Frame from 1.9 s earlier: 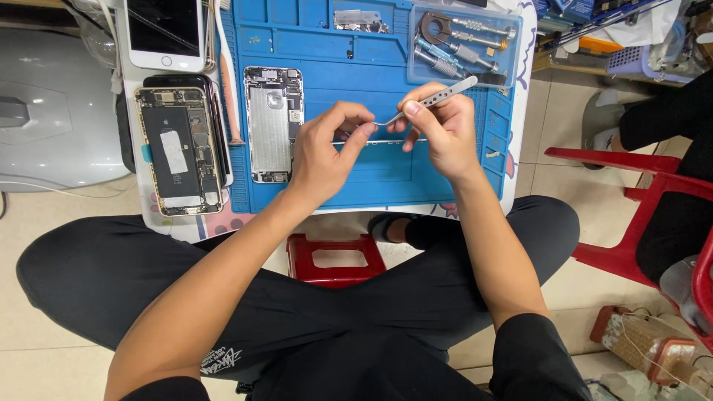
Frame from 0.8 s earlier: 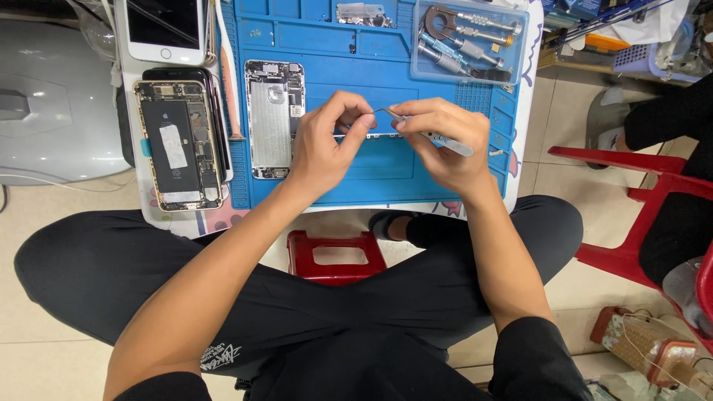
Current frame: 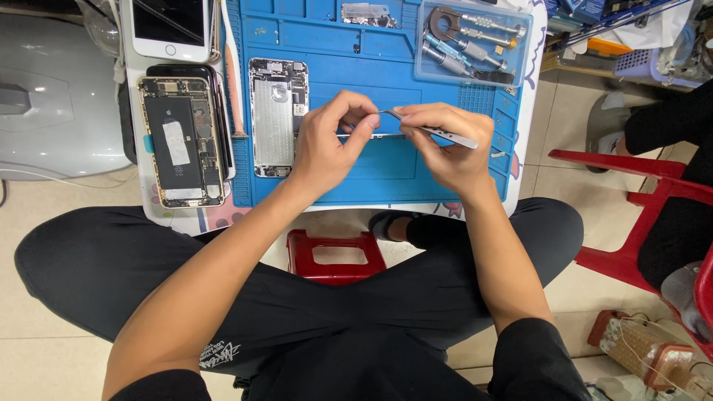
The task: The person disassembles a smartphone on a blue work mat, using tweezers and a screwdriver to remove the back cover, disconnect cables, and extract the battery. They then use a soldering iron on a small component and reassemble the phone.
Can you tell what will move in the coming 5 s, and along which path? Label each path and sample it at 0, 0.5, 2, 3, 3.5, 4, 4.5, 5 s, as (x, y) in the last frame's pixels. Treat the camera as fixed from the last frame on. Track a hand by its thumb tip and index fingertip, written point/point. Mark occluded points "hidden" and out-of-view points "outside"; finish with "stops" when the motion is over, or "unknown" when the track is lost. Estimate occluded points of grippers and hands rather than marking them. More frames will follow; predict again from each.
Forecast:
curved metal tweezers: (432, 130) (447, 111) (426, 130) (430, 125) (428, 126) (429, 126) (429, 126) (463, 120)
left hand: (378, 116)/(373, 114) (386, 138)/(383, 131) (379, 137)/(388, 134) stops
right hand: (398, 119)/(399, 128) (417, 114)/(420, 112) (397, 133)/(395, 131) (397, 130)/(395, 128) (398, 131)/(395, 129) (396, 131)/(394, 129) (397, 132)/(394, 130) (456, 112)/(443, 112)

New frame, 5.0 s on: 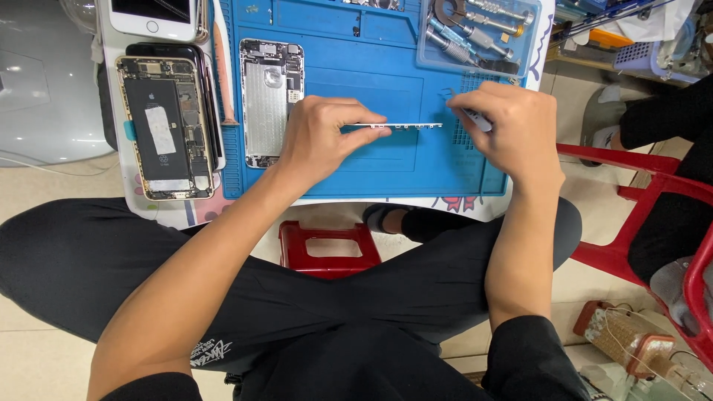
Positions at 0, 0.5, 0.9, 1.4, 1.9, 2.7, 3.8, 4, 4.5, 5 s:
curved metal tweezers: (468, 111) (443, 126) stops
silver precision screwdriver: (485, 40) (485, 40) (482, 34) (525, 60) (472, 76) (478, 75) (421, 96) (417, 99) (415, 102) (401, 113)
right hand: (460, 103)/(448, 102) (457, 120)/(441, 115) (490, 37)/(488, 26) (496, 61)/(495, 56) (446, 93)/(449, 75) (422, 96)/(517, 27) (384, 115)/(439, 60) (383, 115)/(437, 61) (381, 118)/(435, 65) (376, 120)/(419, 79)

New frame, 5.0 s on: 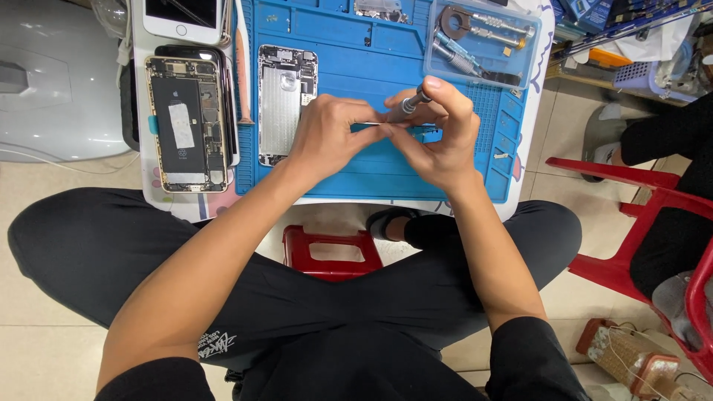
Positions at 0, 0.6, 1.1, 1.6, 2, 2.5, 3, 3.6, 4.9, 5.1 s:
silver precision screwdriver: (409, 105) (402, 108) (402, 111) (403, 110) (405, 114) (404, 120) (399, 115) (405, 105) (485, 52) (485, 52)
right hand: (384, 118)/(426, 77) (407, 101)/(418, 93) (407, 103)/(416, 97) (394, 110)/(419, 102) (396, 105)/(417, 106) (387, 117)/(417, 119) (390, 109)/(408, 114) (401, 103)/(420, 95) (513, 77)/(512, 64) (460, 122)/(464, 109)

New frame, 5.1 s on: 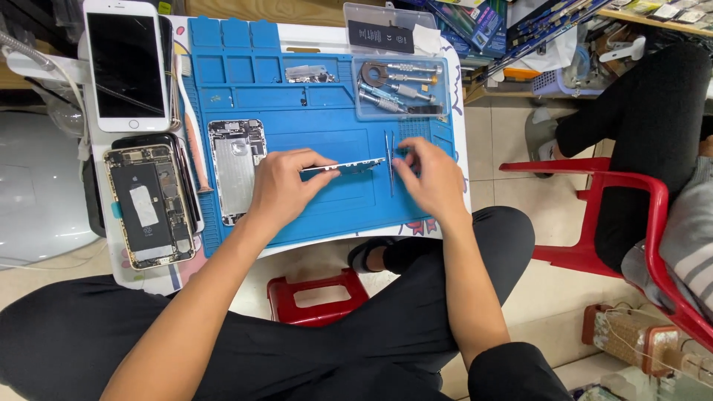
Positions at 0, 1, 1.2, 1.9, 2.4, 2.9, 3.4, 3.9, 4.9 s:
curved metal tweezers: (390, 163) (429, 147) (431, 148) (417, 158) (424, 155) (412, 166) (405, 154) (443, 161) (469, 155)
phone screen assembly: (340, 166) (346, 183) (345, 178) (340, 188) (346, 185) (346, 184) (349, 180) (339, 178) (340, 172)
left hand: (329, 169)/(336, 164) (334, 179)/(342, 168) (328, 171)/(336, 163) (319, 169)/(316, 167) (316, 162)/(326, 160) (308, 160)/(324, 156) (351, 207)/(334, 163) (335, 207)/(327, 164) (340, 172)/(343, 171)
right hand: (400, 155)/(401, 144) (425, 147)/(425, 137) (414, 142)/(414, 134) (402, 155)/(401, 144) (418, 172)/(414, 159) (397, 199)/(400, 162) (396, 164)/(407, 170) (429, 167)/(428, 160) (441, 150)/(447, 146)

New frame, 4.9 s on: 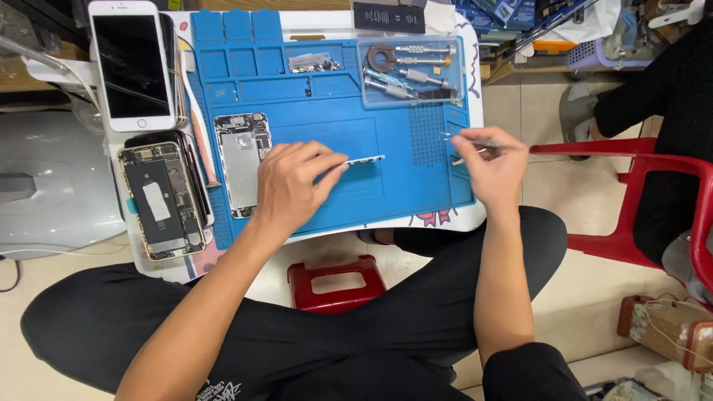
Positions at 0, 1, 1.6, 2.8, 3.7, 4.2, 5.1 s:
curved metal tweezers: (481, 143) (496, 136) (488, 134) (420, 149) (398, 163) (411, 162) (389, 179)
phone screen assembly: (340, 164) (340, 172) (341, 168) (337, 171) (347, 178) (347, 171) (342, 169)
left hand: (341, 163)/(344, 163) (343, 174)/(337, 172) (346, 172)/(336, 171) (294, 147)/(327, 130) (342, 166)/(350, 165) (339, 162)/(346, 161) (337, 157)/(344, 153)
right hand: (452, 137)/(458, 132) (478, 131)/(478, 129) (475, 130)/(475, 127) (390, 151)/(389, 150) (370, 162)/(371, 163) (375, 161)/(377, 160) (360, 167)/(355, 170)

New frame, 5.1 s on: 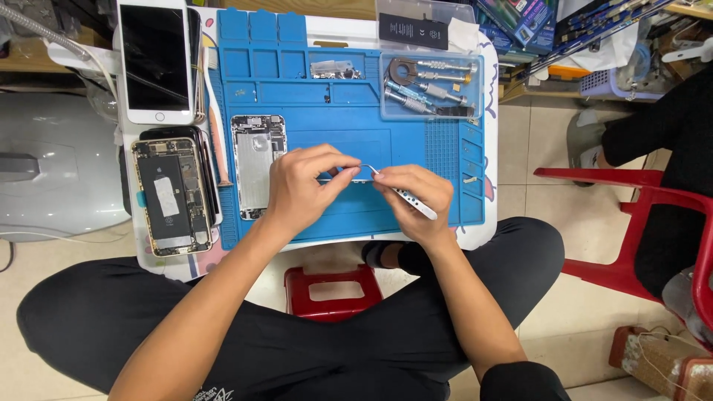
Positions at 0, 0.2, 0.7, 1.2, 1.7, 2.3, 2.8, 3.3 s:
curved metal tweezers: (403, 194) (401, 196) (408, 187) (411, 182) (408, 186) (410, 185) (410, 185) (432, 167)
left hand: (352, 167)/(360, 164) (352, 168)/(360, 166) (353, 169)/(361, 164) (360, 181)/(357, 180) stops
right hand: (375, 179)/(371, 183) (373, 180)/(369, 183) (382, 175)/(382, 178) (385, 176)/(383, 182) (380, 178)/(378, 185) (382, 178)/(382, 185) (381, 179)/(380, 186) (423, 155)/(418, 147)

